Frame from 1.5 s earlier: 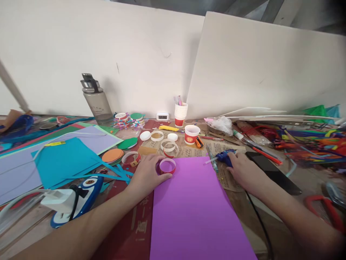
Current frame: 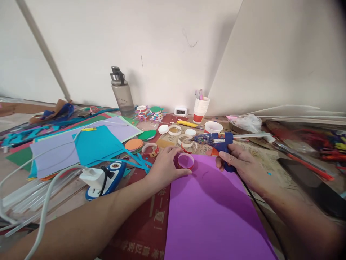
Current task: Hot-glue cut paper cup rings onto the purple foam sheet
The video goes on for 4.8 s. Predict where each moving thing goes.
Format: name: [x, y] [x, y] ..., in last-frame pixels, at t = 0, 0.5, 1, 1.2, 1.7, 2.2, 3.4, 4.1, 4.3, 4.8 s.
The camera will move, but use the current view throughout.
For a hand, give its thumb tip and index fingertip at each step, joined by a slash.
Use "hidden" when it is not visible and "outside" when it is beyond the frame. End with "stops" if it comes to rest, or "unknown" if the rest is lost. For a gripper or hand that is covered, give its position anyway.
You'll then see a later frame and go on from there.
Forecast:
blue hot glue gun: [220, 142] [216, 146] [217, 142] [217, 143] [216, 144] [213, 145] [211, 148] [210, 150] [208, 151] [207, 152]
right hand: [218, 152]/[217, 157] [215, 153]/[214, 159] [217, 150]/[215, 156] [218, 150]/[216, 156] [213, 156]/[216, 159] [210, 157]/[213, 159] [216, 157]/[215, 168] [215, 160]/[218, 174] [211, 162]/[214, 173] [211, 163]/[205, 161]

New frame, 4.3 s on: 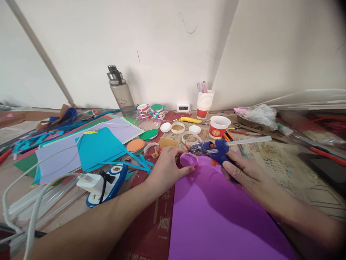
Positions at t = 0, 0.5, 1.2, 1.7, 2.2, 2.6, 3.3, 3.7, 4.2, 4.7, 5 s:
blue hot glue gun: [215, 150] [214, 151] [211, 154] [209, 155] [208, 155] [214, 151] [215, 150] [214, 151] [218, 148] stops
left hand: [193, 168]/[187, 157] [193, 167]/[187, 158] [192, 167]/[187, 158] [192, 168]/[187, 158] [192, 168]/[187, 157] [193, 168]/[186, 157] [193, 169]/[187, 156] [194, 169]/[186, 152] [184, 155]/[183, 154] stops
right hand: [219, 162]/[223, 173] [218, 163]/[212, 160] [216, 165]/[207, 160] [213, 164]/[205, 161] [214, 165]/[205, 158] [220, 158]/[212, 159] [220, 158]/[214, 161] [219, 158]/[211, 153] [222, 156]/[214, 158] [222, 158]/[215, 162] [222, 159]/[215, 157]

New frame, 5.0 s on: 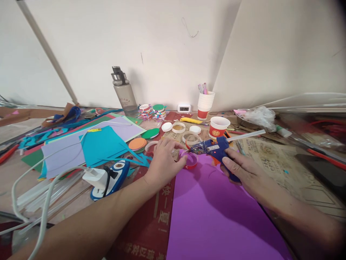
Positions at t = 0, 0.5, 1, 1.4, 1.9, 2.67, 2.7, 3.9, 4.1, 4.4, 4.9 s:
blue hot glue gun: [216, 149] [214, 151] [214, 152] [213, 153] [212, 153] [211, 153] [211, 153] [210, 154] stops
left hand: [184, 155]/[184, 151] [194, 170]/[186, 150] [193, 165]/[188, 155] [196, 168]/[189, 151] [196, 166]/[190, 155] stops
right hand: [221, 157]/[214, 155] [217, 161]/[209, 151] [217, 160]/[209, 151] [216, 161]/[207, 153] [216, 162]/[208, 154] [214, 163]/[208, 159] [214, 163]/[207, 160] [214, 163]/[210, 164] [212, 164]/[206, 164] [214, 163]/[210, 165] [212, 164]/[209, 166]

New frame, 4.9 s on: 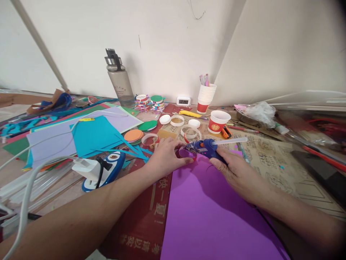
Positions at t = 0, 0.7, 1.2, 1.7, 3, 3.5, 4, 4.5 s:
right hand: [211, 158]/[207, 160] [209, 158]/[203, 156] [213, 158]/[205, 153] [211, 158]/[205, 157] [213, 157]/[206, 157] [212, 156]/[204, 154] [208, 157]/[203, 156] [207, 157]/[202, 159]

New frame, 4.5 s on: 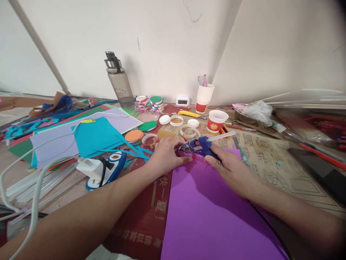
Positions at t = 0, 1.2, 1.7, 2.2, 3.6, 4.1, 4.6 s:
blue hot glue gun: [201, 147] [203, 147] [207, 147] [203, 147] [202, 148] [209, 145] [209, 145]
right hand: [205, 156]/[201, 157] [208, 155]/[203, 155] [212, 155]/[205, 153] [208, 156]/[203, 157] [206, 156]/[202, 158] [214, 154]/[210, 155] [213, 154]/[209, 156]

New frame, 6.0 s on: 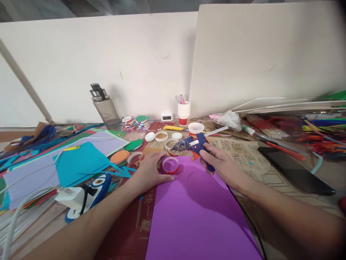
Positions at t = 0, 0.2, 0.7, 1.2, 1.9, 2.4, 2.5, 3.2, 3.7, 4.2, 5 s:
blue hot glue gun: [197, 145] [197, 145] [198, 143] [199, 141] [212, 128] [222, 123] [225, 118] [214, 138] [212, 145] [203, 151] [194, 165]
purple foam sheet: [195, 210] [195, 210] [195, 210] [195, 217] [205, 206] [202, 196] [204, 197] [214, 205] stops
red paper cup ring: [170, 166] [169, 167] [166, 169] [163, 175] [159, 170] [161, 170] [162, 172] [168, 180] stops
left hand: [176, 179]/[169, 154] [175, 180]/[168, 154] [156, 161]/[163, 155] [159, 164]/[161, 164] [154, 163]/[154, 163] [155, 169]/[155, 167] [156, 171]/[154, 169] [159, 158]/[158, 161] [164, 151]/[171, 147] [164, 149]/[171, 146] [164, 147]/[168, 143]
right hand: [198, 150]/[200, 157] [199, 150]/[200, 157] [199, 148]/[201, 155] [201, 147]/[202, 154] [214, 135]/[216, 143] [225, 130]/[229, 139] [228, 127]/[232, 136] [219, 144]/[217, 150] [217, 151]/[215, 159] [209, 160]/[210, 167] [198, 173]/[203, 180]

